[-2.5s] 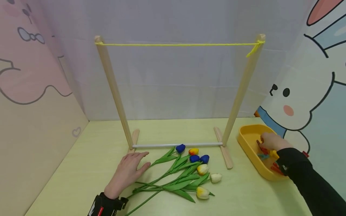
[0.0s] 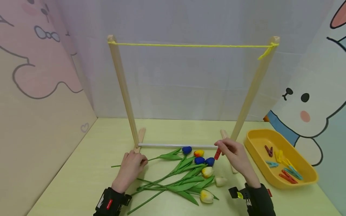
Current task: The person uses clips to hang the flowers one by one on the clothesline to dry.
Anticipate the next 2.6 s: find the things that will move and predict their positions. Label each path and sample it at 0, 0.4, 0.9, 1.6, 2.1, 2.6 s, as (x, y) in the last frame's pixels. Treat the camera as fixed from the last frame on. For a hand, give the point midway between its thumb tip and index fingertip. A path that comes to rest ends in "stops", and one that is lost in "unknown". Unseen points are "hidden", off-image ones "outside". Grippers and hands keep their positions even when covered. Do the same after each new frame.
blue tulip: hidden (155, 153) (152, 146) (151, 136) (145, 130) (147, 123)

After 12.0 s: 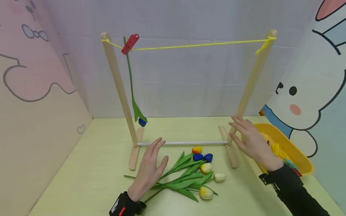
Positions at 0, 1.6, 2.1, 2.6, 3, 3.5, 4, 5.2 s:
yellow-and-white tulip: (165, 185) (165, 185) (165, 185) (165, 185) (165, 185) (165, 185) (165, 186) (165, 175)
dark purple clothespin: hidden hidden hidden hidden hidden (227, 140) (215, 143) (221, 137)

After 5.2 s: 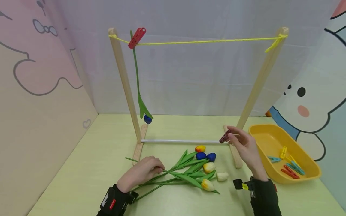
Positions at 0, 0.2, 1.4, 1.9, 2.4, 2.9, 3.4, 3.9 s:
yellow-and-white tulip: (168, 172) (168, 169) (161, 147) (154, 141) (143, 137) (143, 133) (147, 124) (151, 114)
dark purple clothespin: (225, 137) (226, 136) (229, 136) (229, 136) (227, 135) (225, 132) (224, 129) (213, 113)
left hand: (163, 171) (163, 167) (155, 147) (149, 141) (141, 138) (141, 135) (144, 126) (150, 116)
right hand: (227, 131) (228, 131) (231, 131) (231, 131) (231, 131) (231, 130) (231, 128) (219, 113)

